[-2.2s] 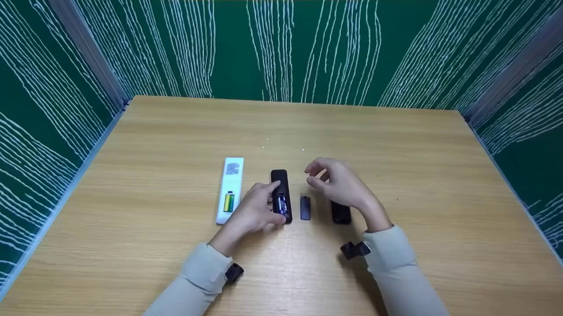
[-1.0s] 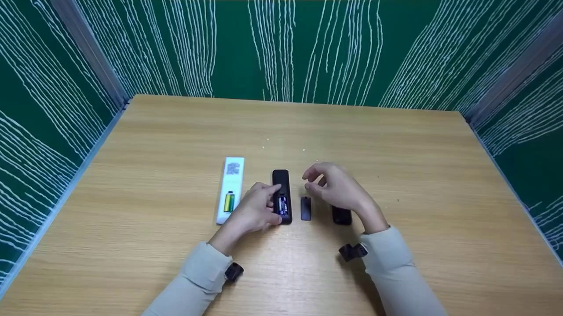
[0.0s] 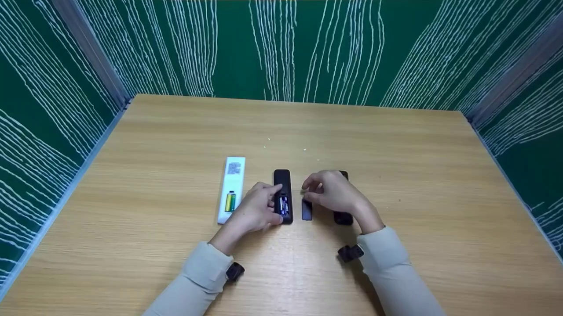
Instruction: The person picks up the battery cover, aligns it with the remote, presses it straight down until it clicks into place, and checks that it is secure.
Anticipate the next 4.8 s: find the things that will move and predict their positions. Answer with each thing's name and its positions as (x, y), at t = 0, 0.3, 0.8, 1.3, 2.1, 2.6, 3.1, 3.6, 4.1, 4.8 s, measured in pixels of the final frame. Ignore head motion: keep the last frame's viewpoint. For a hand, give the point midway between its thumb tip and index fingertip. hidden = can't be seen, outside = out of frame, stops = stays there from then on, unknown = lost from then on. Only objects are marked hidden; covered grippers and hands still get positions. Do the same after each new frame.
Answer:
black battery cover: (307, 209) (307, 209) (307, 209) (306, 209) (307, 208) (305, 207) (302, 206) (297, 201) (288, 199) (286, 201)
right hand: (315, 192) (315, 195) (316, 197) (316, 198) (317, 198) (316, 195) (314, 194) (310, 189) (302, 188) (299, 189)

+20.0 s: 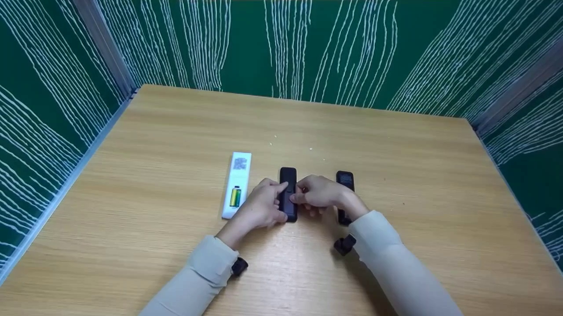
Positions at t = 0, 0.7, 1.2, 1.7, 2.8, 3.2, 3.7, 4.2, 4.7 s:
left hand: (297, 198) (296, 195) (282, 185) (260, 181) (247, 185) (246, 189) (244, 191) stops
right hand: (308, 201) (308, 196) (307, 189) (304, 184) (288, 176) (282, 175) (280, 172) stops

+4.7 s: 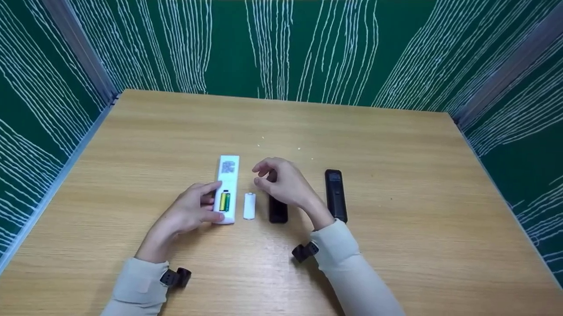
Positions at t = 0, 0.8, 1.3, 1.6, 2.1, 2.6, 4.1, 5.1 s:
right hand: (266, 175) (262, 186) (261, 191) (261, 193) (262, 194) (262, 194) (262, 193) (261, 186)

